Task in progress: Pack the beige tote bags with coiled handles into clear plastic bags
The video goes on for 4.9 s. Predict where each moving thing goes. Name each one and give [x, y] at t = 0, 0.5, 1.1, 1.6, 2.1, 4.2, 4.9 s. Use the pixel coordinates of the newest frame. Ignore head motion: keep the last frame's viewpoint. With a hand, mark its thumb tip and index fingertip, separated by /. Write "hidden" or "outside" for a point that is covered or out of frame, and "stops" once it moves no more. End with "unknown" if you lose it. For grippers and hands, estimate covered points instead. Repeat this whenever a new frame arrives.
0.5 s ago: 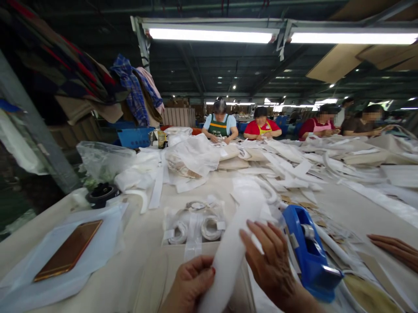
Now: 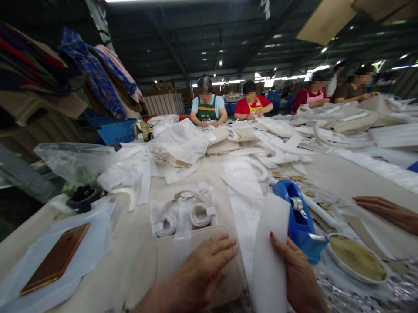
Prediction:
beige tote bag with coiled handles: [183, 256] [193, 257] [194, 256] [191, 253] hidden [174, 268] [180, 258]
white foam strip: [271, 252] [284, 267] [269, 259] [232, 250] [218, 244] [216, 236] hidden
left hand: [225, 281]/[245, 256] [205, 258]/[222, 248] [199, 260]/[221, 251] [199, 272]/[215, 265] unknown
right hand: [266, 234]/[260, 227] [282, 258]/[272, 249] [271, 257]/[257, 253] [235, 250]/[232, 248] [217, 239]/[218, 241] [221, 268]/[215, 279] [209, 251]/[200, 241]

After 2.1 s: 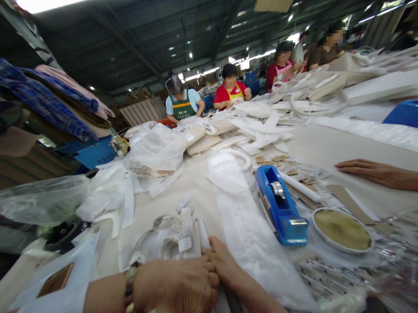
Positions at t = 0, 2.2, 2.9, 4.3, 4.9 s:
beige tote bag with coiled handles: hidden [165, 288] [161, 280] [184, 234] [182, 239]
white foam strip: [206, 252] [201, 245] hidden hidden hidden
right hand: [204, 247]/[206, 250] [209, 280]/[204, 294] [182, 273]/[177, 261] [141, 229]/[147, 224] unknown

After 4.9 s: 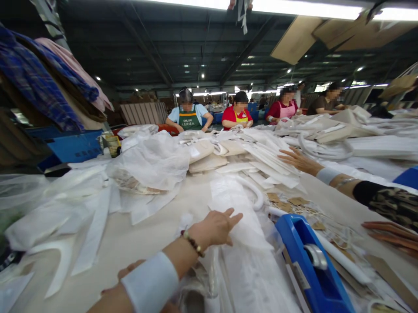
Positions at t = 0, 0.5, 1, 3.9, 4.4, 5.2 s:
white foam strip: [240, 217] [174, 205] outside outside outside outside
left hand: [232, 247]/[243, 216] [159, 228]/[171, 203] outside outside outside outside

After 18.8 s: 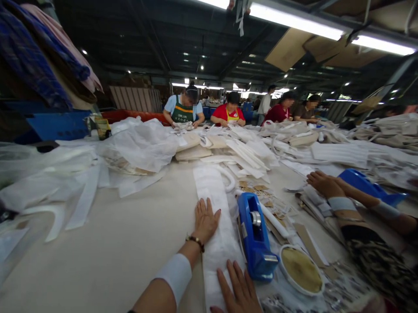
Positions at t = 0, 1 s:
left hand: [218, 214]/[207, 202] [228, 269]/[248, 272]
right hand: [211, 308]/[217, 275] [239, 299]/[239, 288]

